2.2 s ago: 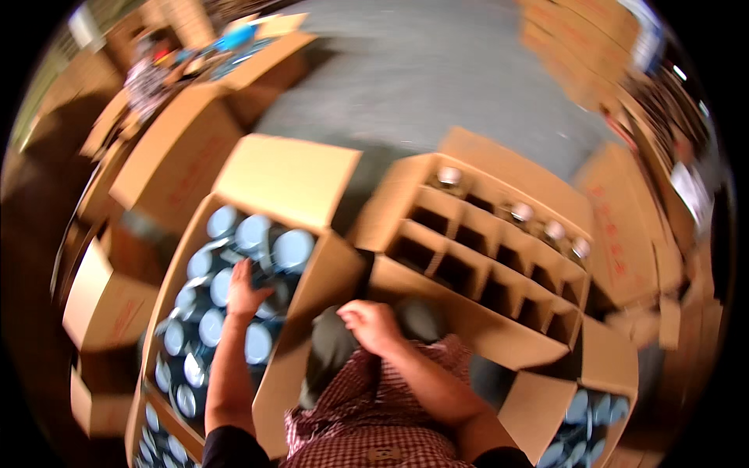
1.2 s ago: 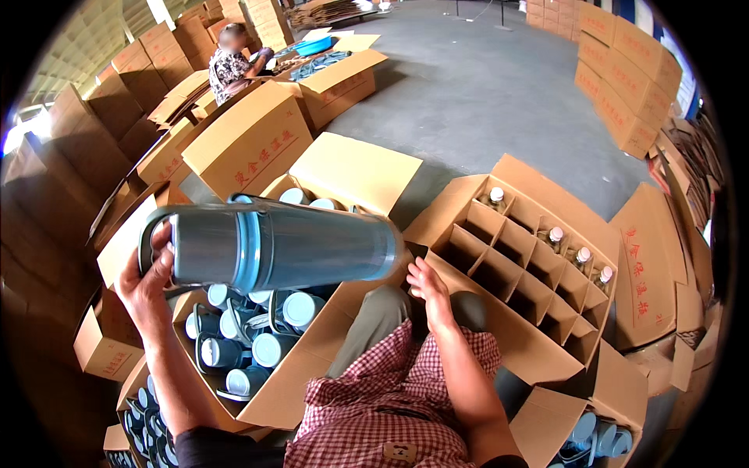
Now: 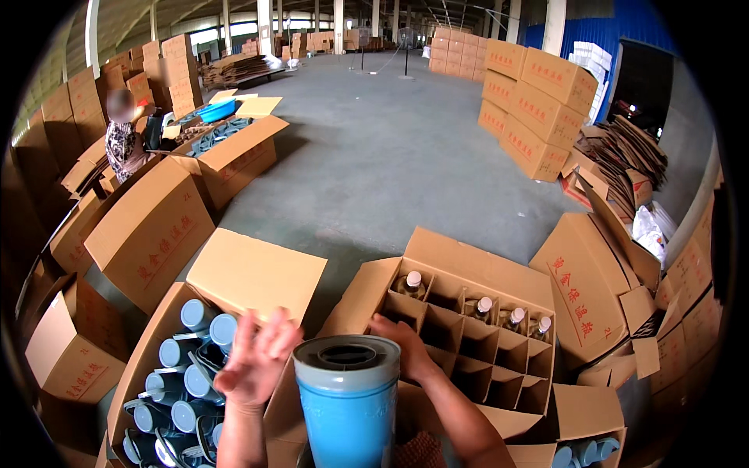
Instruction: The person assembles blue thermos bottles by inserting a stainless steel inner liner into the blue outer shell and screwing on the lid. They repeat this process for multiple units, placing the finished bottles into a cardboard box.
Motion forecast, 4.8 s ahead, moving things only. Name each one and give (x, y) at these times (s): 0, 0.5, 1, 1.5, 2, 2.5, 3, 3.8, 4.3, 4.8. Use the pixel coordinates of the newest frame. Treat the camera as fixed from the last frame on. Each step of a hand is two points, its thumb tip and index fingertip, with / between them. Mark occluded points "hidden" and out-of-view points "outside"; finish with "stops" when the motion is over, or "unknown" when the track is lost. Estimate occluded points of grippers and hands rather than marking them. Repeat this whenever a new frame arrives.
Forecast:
blue thermos shell: (349, 419) (351, 415) (359, 417) (359, 417) (359, 417) (370, 418) (372, 433) (367, 455) stops
gray round screw lid: (346, 357) (332, 299) (340, 317) (320, 292) (249, 302) (215, 349) (339, 395) (348, 409) (341, 404) (341, 408)
shiny silver inner liner: (411, 285) (411, 285) (402, 284) (398, 266) (350, 274) (338, 414) hidden hidden hidden hidden
left hand: (228, 372)/(261, 304) (334, 320)/(326, 303) (341, 329)/(337, 315) (313, 296)/(341, 298) (309, 274)/(349, 263) (257, 345)/(297, 342) (318, 433)/(312, 378) (321, 467)/(332, 406) outside/(326, 407) (317, 449)/(324, 415)
right hand: (390, 331)/(366, 320) (363, 302)/(356, 295) (400, 294)/(407, 273) (407, 273)/(406, 239) (440, 268)/(427, 204) (375, 399)/(339, 378) (426, 348)/(382, 318) (431, 403)/(410, 388) (406, 435)/(400, 388) (419, 413)/(409, 391)

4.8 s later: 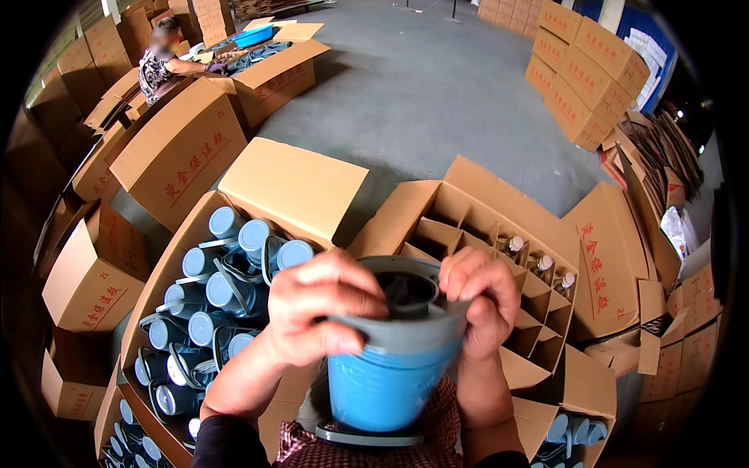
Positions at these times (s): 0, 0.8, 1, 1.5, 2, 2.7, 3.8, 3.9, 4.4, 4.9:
blue thermos shell: (386, 380) (378, 368) (375, 356) (364, 353) (365, 355) (407, 354) (469, 360) (471, 360) (400, 342) (330, 381)
gray round screw lid: (400, 298) (397, 293) (401, 291) (400, 286) (390, 288) (443, 298) (519, 306) (522, 306) (405, 258) (246, 313)
left hand: (370, 343)/(379, 306) (389, 343)/(374, 308) (391, 345)/(378, 295) (396, 327)/(378, 294) (401, 327)/(371, 295) (424, 333)/(409, 314) (443, 398)/(434, 363) (446, 400)/(436, 364) (346, 384)/(348, 357) (279, 420)/(269, 386)
right hand: (483, 311)/(467, 293) (423, 299)/(441, 299) (445, 284)/(435, 286) (439, 256)/(425, 280) (447, 239)/(426, 266) (496, 267)/(417, 265) (520, 289)/(520, 286) (519, 288)/(519, 286) (459, 390)/(441, 363) (435, 421)/(435, 415)

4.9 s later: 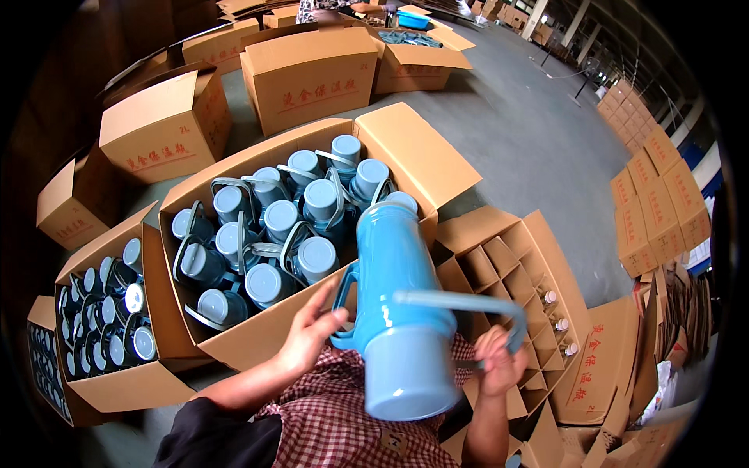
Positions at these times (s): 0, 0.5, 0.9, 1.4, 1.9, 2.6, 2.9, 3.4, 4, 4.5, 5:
blue thermos shell: (400, 307) (417, 213) (408, 209) (379, 186) (362, 235) stops
blue thermos shell: (323, 204) (323, 204) (323, 204) (323, 204) (326, 202) (332, 177) (408, 180) (465, 293) (495, 292) (475, 293) (490, 283)
gray round screw lid: (387, 209) (346, 216) (315, 221) hidden hidden hidden hidden (365, 236) hidden hidden hidden
gray round screw lid: hidden hidden hidden hidden hidden hidden (418, 91) (508, 241) (531, 256) (528, 246) (521, 235)
left hand: (342, 318)/(341, 287) (367, 214)/(362, 193) (395, 213)/(383, 199) (356, 193)/(347, 185) (303, 204)/(299, 190) (321, 159)/(320, 147) (383, 281)/(404, 254) (398, 385)/(425, 384) (502, 191)/(540, 195) (520, 251)/(526, 236) (510, 242)/(514, 226)
right hand: (503, 350)/(489, 358) (554, 211)/(540, 239) (522, 195)/(519, 218) (436, 167)/(441, 178) (369, 246)/(378, 247) (413, 249)/(409, 243) (461, 227)/(438, 223) (550, 241)/(520, 229) (567, 271)/(534, 245) (526, 228)/(507, 208) (524, 285)/(529, 283)

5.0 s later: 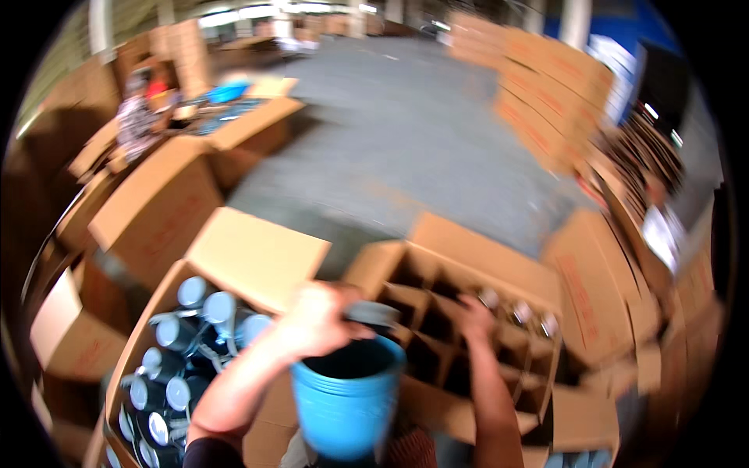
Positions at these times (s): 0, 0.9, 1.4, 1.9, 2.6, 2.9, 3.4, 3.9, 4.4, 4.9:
blue thermos shell: (348, 398) (348, 398) (348, 398) (338, 433) (331, 443) (327, 443) (325, 458) (324, 459) (321, 450) (344, 450)
gray round screw lid: (369, 314) (371, 276) (261, 275) (241, 324) (284, 295) (284, 331) (326, 388) (325, 382) (338, 380) (392, 374)
shiny silver inner liner: (487, 301) (468, 263) (354, 262) (327, 379) (353, 390) (345, 390) hidden hidden hidden hidden
left hand: (357, 333)/(353, 310) (371, 283)/(396, 285) (315, 241)/(349, 227) (262, 326)/(296, 325) (245, 296)/(242, 282) (221, 370)/(254, 326) (299, 452)/(310, 392) (330, 443)/(306, 390) (291, 390)/(300, 376) (379, 415)/(348, 386)
right hand: (446, 305)/(451, 297) (484, 277)/(479, 232) (461, 239)/(452, 184) (369, 375)/(346, 350) (378, 399)/(335, 384) (386, 337)/(366, 320) (417, 389)/(392, 367) (383, 392)/(383, 377) (451, 373)/(399, 334) (463, 338)/(399, 298)

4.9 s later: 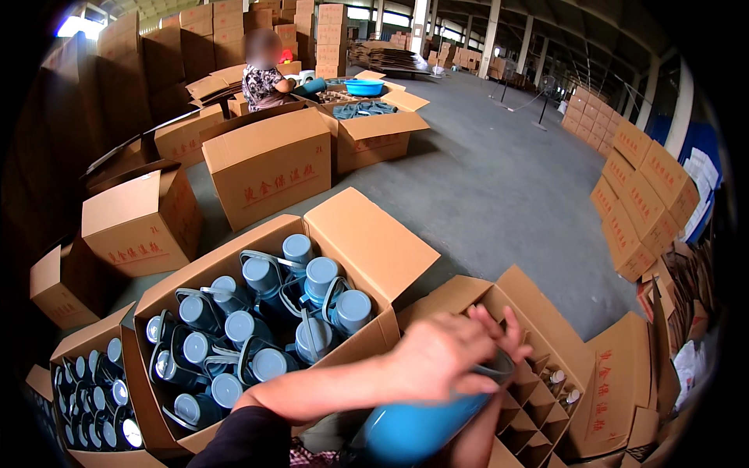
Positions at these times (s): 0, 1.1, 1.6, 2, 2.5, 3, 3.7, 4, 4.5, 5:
blue thermos shell: (427, 415) (424, 406) (420, 444) (385, 467) (378, 399) (329, 379) (337, 278) (304, 292) (284, 292) (275, 308)
gray round screw lid: (489, 363) (459, 359) (473, 418) (436, 467) (388, 312) (278, 295) (241, 256) (245, 309) hidden hidden
left hand: (485, 382)/(470, 356) (447, 365)/(449, 362) (455, 385)/(466, 395) (464, 389)/(480, 402) (343, 355)/(365, 371) (291, 376)/(308, 379) (315, 286)/(324, 282) (370, 299)/(368, 290) (351, 314)/(348, 305) (351, 308)/(345, 304)
right hand: (538, 356)/(503, 314) (533, 373)/(468, 354) (485, 426)/(467, 417) outside/(438, 448) (449, 459)/(432, 418) (451, 467)/(422, 467) (444, 255)/(424, 268) (365, 230)/(368, 241) (298, 249)/(308, 244) (322, 306)/(320, 298)

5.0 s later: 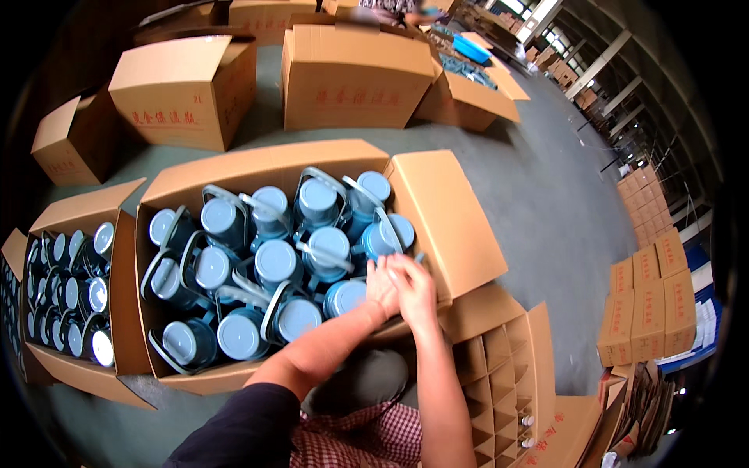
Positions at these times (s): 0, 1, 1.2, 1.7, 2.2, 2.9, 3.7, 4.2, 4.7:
blue thermos shell: (439, 309) (583, 440) (494, 392) (454, 415) (455, 410) (455, 395) (441, 392) stops
gray round screw lid: hidden hidden (559, 367) (523, 371) (522, 366) (502, 363) (542, 356) (529, 325) (527, 283)
shiny silver inner liner: (527, 421) (527, 421) (527, 421) (527, 421) (527, 421) (527, 421) (523, 425) (547, 409) (578, 351)
left hand: (407, 280)/(401, 272) (538, 462)/(531, 413) outside/(395, 444) (359, 455)/(383, 443) (371, 448)/(399, 429) (505, 305)/(523, 318) (536, 362)/(543, 342) (535, 302)/(528, 315) (554, 315)/(554, 330)
right hand: (390, 275)/(392, 264) (508, 344)/(492, 327) (567, 368)/(559, 356) (519, 380)/(525, 371) (525, 369)/(521, 368) (524, 378)/(510, 353) (521, 414)/(531, 413) (544, 408)/(563, 402) (561, 410)/(579, 392)

